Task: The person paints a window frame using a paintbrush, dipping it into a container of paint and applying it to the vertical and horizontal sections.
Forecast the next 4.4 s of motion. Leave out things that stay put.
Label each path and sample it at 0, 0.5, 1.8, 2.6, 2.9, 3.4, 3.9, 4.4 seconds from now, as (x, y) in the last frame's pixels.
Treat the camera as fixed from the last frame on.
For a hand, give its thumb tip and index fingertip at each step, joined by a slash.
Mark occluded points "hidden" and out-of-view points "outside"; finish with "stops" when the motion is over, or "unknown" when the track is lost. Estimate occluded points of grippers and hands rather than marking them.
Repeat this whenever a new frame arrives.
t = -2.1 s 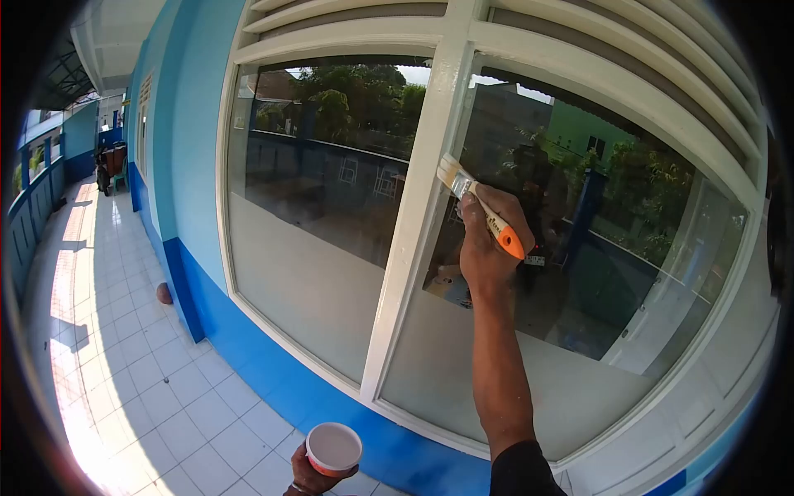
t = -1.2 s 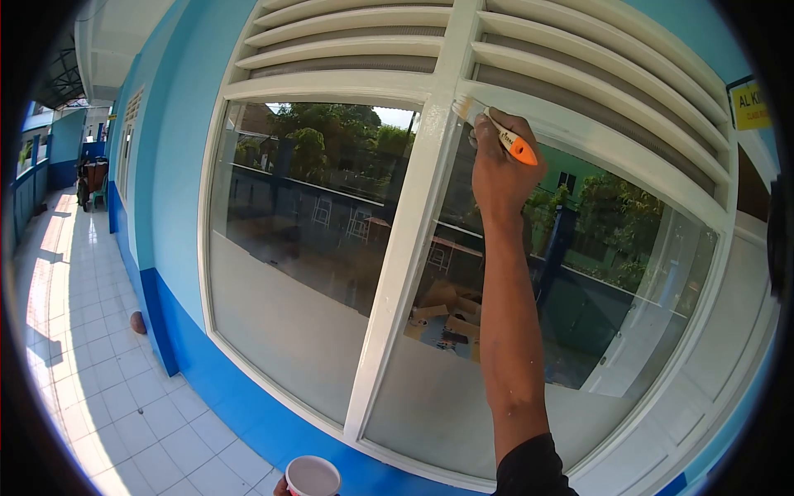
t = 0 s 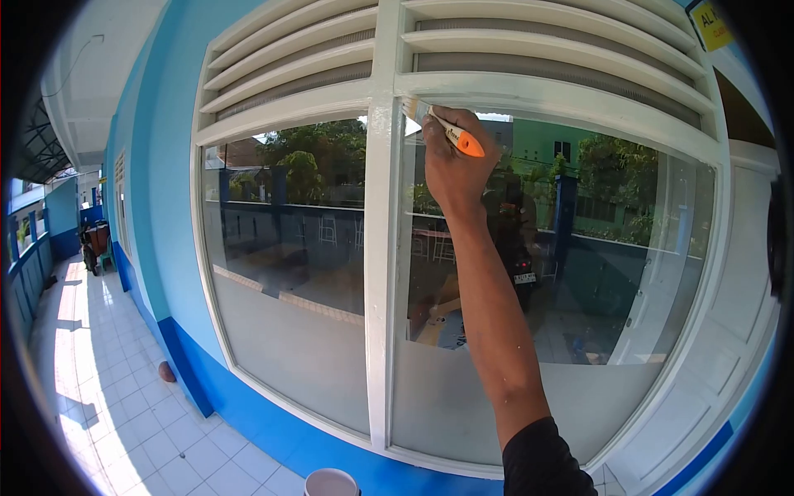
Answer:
paintbrush with orange-tipped handle: (443, 126) (444, 129) (454, 232) (444, 272) (433, 316) (439, 349) (422, 398) (420, 402)
small red and white paint tub: (331, 485) (332, 485) outside outside outside stops
left hand: (308, 492)/(333, 482) (309, 493)/(333, 482) outside/(337, 490) outside/(347, 489) outside/(347, 491) outside/(347, 486) (325, 495)/(345, 486) outside/(344, 488)
right hand: (432, 120)/(432, 113) (430, 122)/(434, 114) (439, 225)/(442, 218) (433, 269)/(437, 260) (422, 312)/(428, 303) (430, 346)/(436, 340) (415, 395)/(419, 391) (413, 402)/(416, 396)

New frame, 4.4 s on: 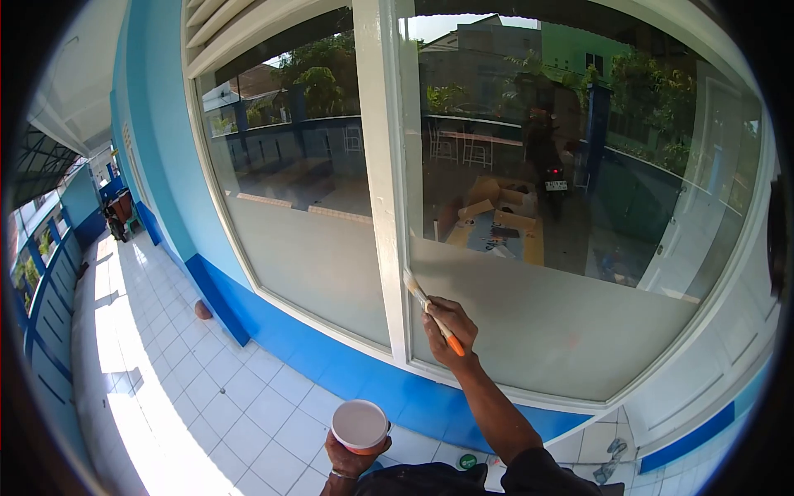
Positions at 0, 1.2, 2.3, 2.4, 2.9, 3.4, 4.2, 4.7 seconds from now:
paintbrush with orange-tipped handle: (434, 315) (424, 321) (336, 379) (337, 385) (331, 388) (383, 354) (372, 334) (382, 362)
small red and white paint tub: (360, 428) (358, 429) (345, 399) (345, 399) (341, 403) (340, 402) (317, 389) (298, 387)
left hand: (335, 423)/(360, 411) (332, 425)/(356, 413) (321, 385)/(350, 381) (323, 385)/(351, 382) (317, 387)/(347, 387) (314, 385)/(344, 384) (294, 378)/(319, 375) (276, 373)/(304, 374)
right hand: (427, 315)/(429, 308) (417, 322)/(418, 312) (331, 388)/(331, 377) (333, 393)/(334, 383) (322, 398)/(327, 386) (375, 352)/(387, 349) (373, 338)/(358, 331) (383, 365)/(374, 354)

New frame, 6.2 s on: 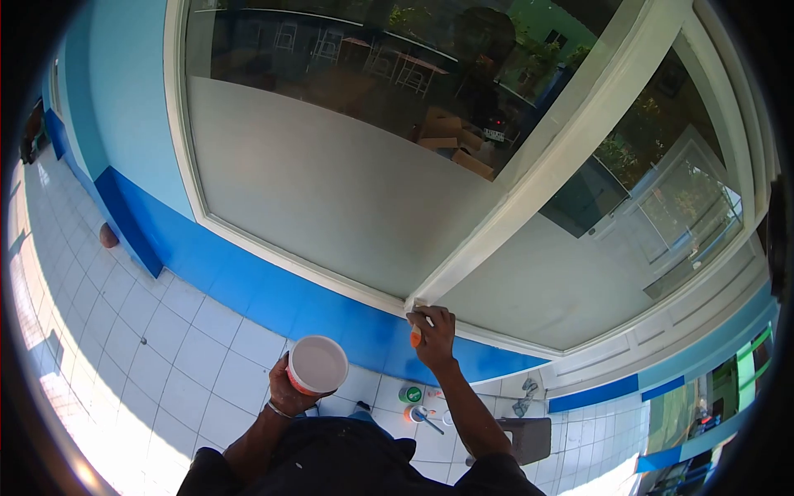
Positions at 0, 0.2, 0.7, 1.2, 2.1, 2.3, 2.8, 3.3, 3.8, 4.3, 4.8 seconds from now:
paintbrush with orange-tipped handle: (417, 325) (460, 296) (461, 289) (509, 256) (574, 248) (511, 271) (543, 269) (485, 314) (454, 338) (456, 335) (477, 325)
small red and white paint tub: (316, 366) (319, 365) (326, 365) (325, 367) (344, 362) (362, 359) (386, 355) (395, 354) (415, 346) (420, 343) (434, 347)
left hand: (283, 354)/(316, 346) (287, 352)/(319, 344) (292, 352)/(326, 345) (294, 352)/(327, 346) (312, 344)/(346, 339) (331, 343)/(365, 337) (356, 341)/(387, 335) (364, 341)/(392, 331) (387, 332)/(416, 325) (394, 329)/(420, 323) (423, 344)/(438, 329)
right hand: (416, 327)/(409, 317) (452, 290)/(453, 281) (465, 291)/(450, 278) (493, 250)/(498, 241) (551, 229)/(566, 222) (502, 271)/(498, 263) (521, 265)/(532, 255) (477, 313)/(479, 311) (446, 349)/(445, 338) (448, 348)/(450, 336) (469, 329)/(467, 321)

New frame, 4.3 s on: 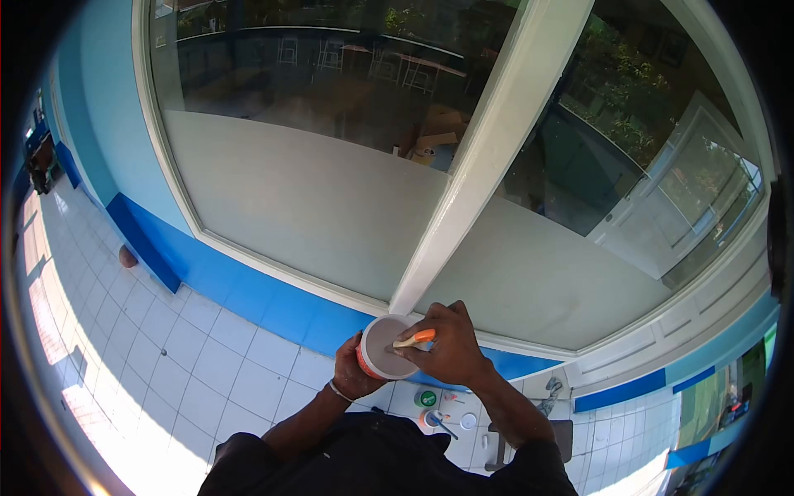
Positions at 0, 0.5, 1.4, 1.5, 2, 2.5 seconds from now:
paintbrush with orange-tipped handle: (411, 340) (435, 329) hidden outside hidden hidden
small red and white paint tub: (390, 347) (399, 352) (368, 351) (365, 352) (369, 351) (361, 346)
left hand: (360, 332)/(391, 326) (383, 349)/(406, 333) (382, 381)/(365, 338) (382, 385)/(364, 339) (389, 389)/(371, 339) (379, 385)/(359, 339)
right hand: (400, 354)/(404, 341) (423, 334)/(425, 325) unknown

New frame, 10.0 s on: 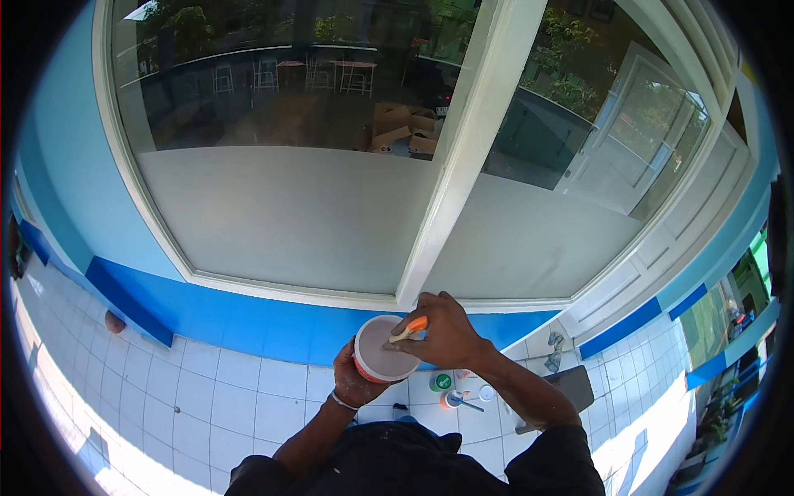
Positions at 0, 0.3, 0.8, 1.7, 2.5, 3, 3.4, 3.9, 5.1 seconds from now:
paintbrush with orange-tipped handle: (406, 332) (403, 335) (484, 257) (569, 102) outside outside outside (505, 124) (463, 264)
small red and white paint tub: (386, 348) (387, 352) (389, 352) (391, 332) (395, 331) (397, 328) (396, 327) (390, 338) (379, 356)
left hand: (352, 338)/(386, 327) (353, 339)/(388, 330) (363, 345)/(392, 328) (370, 331)/(391, 315) (419, 361)/(388, 326) (421, 356)/(395, 321) (424, 354)/(395, 322) (371, 338)/(388, 321) (349, 346)/(380, 336)
right hand: (396, 350)/(399, 334) (394, 349)/(396, 339) (485, 254)/(480, 245) (541, 102)/(546, 79) (559, 2)/outside outside outside (499, 131)/(492, 113) (457, 268)/(451, 259)

